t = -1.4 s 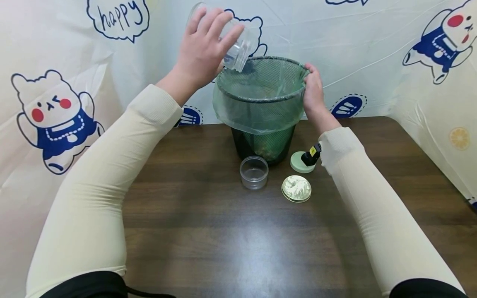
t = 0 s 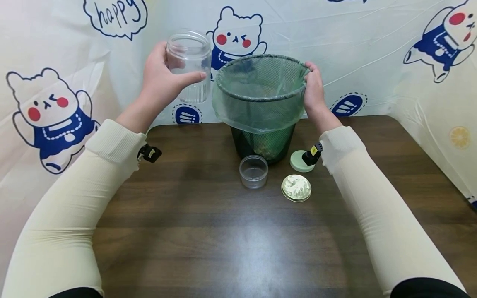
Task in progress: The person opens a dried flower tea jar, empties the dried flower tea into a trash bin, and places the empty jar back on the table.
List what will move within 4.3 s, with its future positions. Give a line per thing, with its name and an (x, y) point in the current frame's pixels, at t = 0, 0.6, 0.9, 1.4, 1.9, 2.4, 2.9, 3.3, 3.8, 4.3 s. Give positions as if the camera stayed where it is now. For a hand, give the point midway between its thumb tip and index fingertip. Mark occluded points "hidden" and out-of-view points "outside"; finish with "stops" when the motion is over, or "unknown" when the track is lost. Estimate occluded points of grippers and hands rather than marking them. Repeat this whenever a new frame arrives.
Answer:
clear ribbed jar: (189, 66) (193, 102) (202, 118) (218, 147) (234, 173) (245, 189) (251, 193) (253, 196) stops
left hand: (185, 59) (186, 96) (195, 113) (211, 144) (227, 171) (239, 184) (245, 191) (248, 193) stops

